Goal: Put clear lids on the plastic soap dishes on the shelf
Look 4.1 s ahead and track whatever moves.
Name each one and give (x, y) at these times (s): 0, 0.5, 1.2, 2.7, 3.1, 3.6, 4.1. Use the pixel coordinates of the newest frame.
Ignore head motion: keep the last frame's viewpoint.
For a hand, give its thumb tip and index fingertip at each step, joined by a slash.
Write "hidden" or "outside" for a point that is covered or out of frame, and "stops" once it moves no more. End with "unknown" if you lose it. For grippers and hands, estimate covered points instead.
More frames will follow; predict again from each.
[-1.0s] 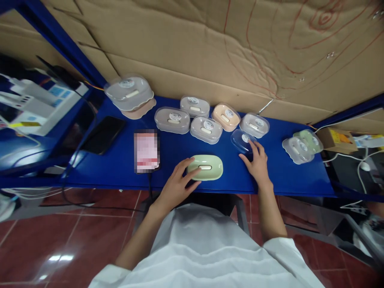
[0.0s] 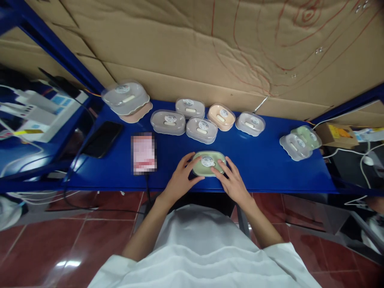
grey oval soap dish insert: (168, 122) (168, 122) (168, 122) (175, 125) (186, 120) (178, 142) (178, 142)
clear lid with sticker: (203, 127) (203, 127) (203, 127) (203, 127) (203, 127) (207, 129) (213, 121)
clear lid with sticker: (223, 114) (223, 114) (223, 114) (223, 117) (223, 113) (228, 104) hidden
left hand: (202, 176)/(202, 158) (204, 176)/(205, 159) (206, 175)/(207, 158) (174, 135)/(180, 131) (180, 133)/(187, 130) (190, 111)/(191, 108) (190, 105)/(190, 104)
right hand: (222, 176)/(211, 168) (224, 177)/(217, 168) (224, 176)/(219, 164) (229, 120)/(222, 115) (227, 124)/(222, 118) (207, 146)/(202, 133) (218, 132)/(211, 133)

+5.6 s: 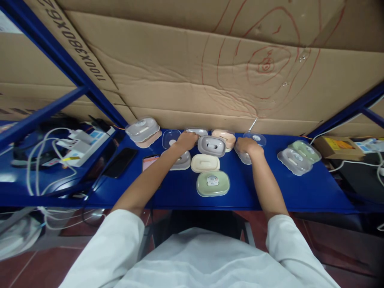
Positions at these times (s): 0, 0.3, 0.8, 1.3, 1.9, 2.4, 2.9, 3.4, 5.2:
green oval soap dish insert: (213, 183) (213, 183) (213, 183) (206, 183) (203, 182) (222, 144) stops
cream oval soap dish base: hidden hidden hidden hidden (198, 196) (206, 186) (192, 152) stops
clear lid with sticker: (213, 181) (213, 181) (214, 181) (206, 164) hidden hidden hidden hidden hidden
grey soap dish insert: (244, 154) (244, 153) (240, 136) (241, 139) (241, 139) (241, 139) (241, 139) (241, 139) hidden
grey scalloped soap dish insert: (294, 162) (294, 162) (294, 162) (294, 162) (294, 162) (294, 162) (264, 165) (257, 167) (242, 137)
clear lid with sticker: (296, 158) (296, 158) (296, 158) (296, 158) (296, 158) (296, 158) (264, 162) (251, 151) (251, 151)
green scalloped soap dish insert: (306, 151) (306, 151) (306, 151) (306, 151) (306, 151) (306, 151) (306, 151) (306, 151) (287, 158)
left hand: (195, 143)/(199, 140) (197, 138)/(199, 136) (212, 176)/(214, 166) (206, 165)/(204, 158) (192, 168)/(191, 154) (204, 197)/(207, 195) (202, 181)/(211, 174) (196, 194)/(203, 188) (202, 195)/(208, 192)
right hand: (235, 148)/(237, 144) (240, 154)/(240, 147) (245, 144)/(238, 141) (217, 193)/(212, 182) (209, 196)/(207, 185) (253, 141)/(255, 132) (267, 165)/(267, 156) (257, 178)/(256, 170) (283, 159)/(288, 155)

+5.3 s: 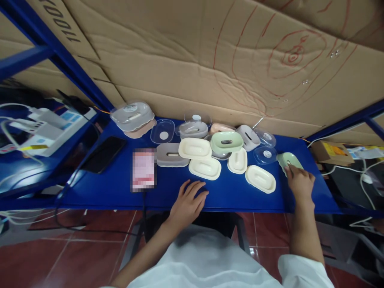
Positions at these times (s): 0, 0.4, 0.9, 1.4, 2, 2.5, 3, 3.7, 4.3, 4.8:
green scalloped soap dish insert: (290, 163) (274, 150) (244, 151) (243, 158) stops
grey scalloped soap dish insert: (132, 117) (132, 117) (137, 117) (193, 132) (202, 124) (228, 124) (231, 126) stops
clear lid with sticker: (130, 110) (130, 110) (134, 111) (193, 128) hidden hidden hidden hidden hidden hidden
peach scalloped soap dish insert: (141, 130) (141, 130) (141, 130) (141, 130) (141, 130) (148, 126) (152, 123) (145, 118) (138, 113) (181, 126)
clear lid with sticker: hidden hidden hidden (135, 120) (135, 120) (148, 119) (139, 113) (175, 126) (175, 126) hidden
left hand: (203, 197)/(209, 194) (200, 199)/(207, 195) (148, 128)/(125, 104) (189, 146)/(186, 116) (203, 139)/(191, 102) (162, 124)/(152, 110) (154, 120)/(138, 106) unknown
right hand: (287, 168)/(288, 165) (274, 162)/(272, 156) (248, 169)/(244, 158) (200, 147)/(195, 127) (208, 134)/(201, 129) (230, 120)/(224, 114) (205, 135)/(199, 128) (203, 138)/(196, 128) (229, 130)/(225, 117) (250, 184)/(249, 170)

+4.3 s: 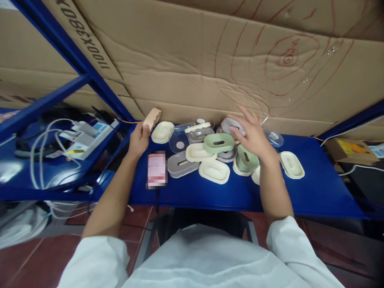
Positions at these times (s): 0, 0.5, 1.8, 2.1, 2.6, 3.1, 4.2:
grey oval soap dish insert: (182, 164) (182, 164) (208, 172) (210, 155) (230, 122) stops
cream oval soap dish base: hidden hidden (203, 182) (204, 184) (202, 185) (194, 185) (186, 181)
cream oval soap dish base: (214, 170) (214, 170) (214, 170) (214, 170) (214, 170) (225, 179) (221, 197)
green scalloped soap dish insert: (247, 159) (247, 159) (247, 159) (247, 159) (247, 159) (247, 159) (246, 177)
peach scalloped soap dish insert: (152, 120) (188, 129) (180, 139) stops
left hand: (149, 125)/(152, 123) (182, 143)/(187, 132) (199, 179)/(202, 176) (200, 160)/(203, 156) (201, 180)/(207, 167) (198, 197)/(203, 192) (208, 204)/(217, 203)
right hand: (230, 130)/(226, 118) (256, 182)/(254, 169) (210, 187)/(204, 175) (212, 191)/(203, 182) (206, 196)/(200, 184) (231, 192)/(228, 183) (249, 197)/(249, 188)

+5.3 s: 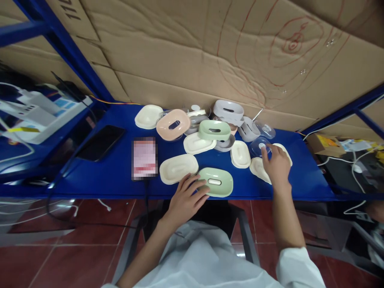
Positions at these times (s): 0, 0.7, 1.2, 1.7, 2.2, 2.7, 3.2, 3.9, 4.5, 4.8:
cream oval soap dish base: (179, 168) (179, 168) (179, 168) (179, 168) (179, 168) (180, 170) (194, 169) (199, 170) (206, 181) hidden
grey oval soap dish insert: (225, 143) (225, 143) (225, 143) (225, 143) (225, 143) (225, 143) (225, 143) (239, 149) (229, 168) (206, 177)
clear lid with sticker: (261, 146) (262, 154) (215, 177) (216, 180) (215, 180) (279, 163) (301, 161) stops
green scalloped soap dish insert: (215, 182) (217, 182) (214, 181) (214, 181) (213, 182) (278, 165) (300, 163) stops
left hand: (207, 195)/(210, 191) (206, 195)/(210, 190) (204, 195)/(207, 176) (204, 194)/(206, 175) (205, 194)/(207, 177) (193, 189)/(195, 178) (197, 186)/(204, 180) (196, 183)/(200, 180) (198, 193)/(203, 174) (199, 192)/(206, 181)
right hand: (259, 152)/(261, 148) (263, 162)/(265, 153) (218, 197)/(217, 177) (214, 198)/(210, 184) (215, 198)/(217, 177) (270, 176)/(289, 163) (291, 163)/(303, 156) (253, 154)/(250, 148) (229, 187)/(224, 175) (216, 195)/(206, 186)

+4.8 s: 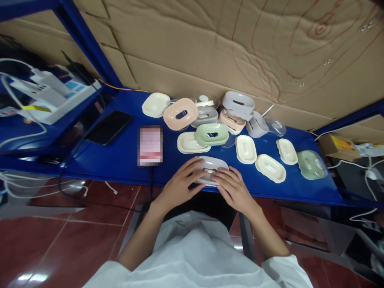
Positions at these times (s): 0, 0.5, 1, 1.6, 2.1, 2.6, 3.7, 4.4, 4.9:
green oval soap dish insert: (212, 134) (212, 134) (212, 134) (212, 134) (212, 134) (212, 134) (220, 149) (206, 156) (208, 157)
cream oval soap dish base: (193, 143) (193, 143) (193, 143) (193, 143) (193, 143) (193, 143) (206, 162) hidden hidden
grey oval soap dish insert: (211, 170) (212, 171) (211, 170) (209, 173) (207, 173) (223, 173) (308, 177) stops
clear lid with sticker: (228, 141) (231, 145) (243, 154) (209, 168) (206, 170) (225, 169) (309, 175) stops
left hand: (202, 183)/(210, 173) (203, 183)/(208, 177) (203, 183)/(208, 176) (204, 184)/(207, 162) (204, 185)/(204, 158) (203, 181)/(204, 159) (199, 171)/(204, 158) (200, 169)/(202, 160) (201, 169)/(204, 161)
right hand: (219, 188)/(210, 178) (230, 151)/(227, 146) (265, 158)/(267, 149) (224, 181)/(218, 169) (214, 189)/(203, 181) (228, 187)/(230, 170) (221, 160)/(216, 152) (225, 151)/(219, 146) (270, 128)/(274, 122)

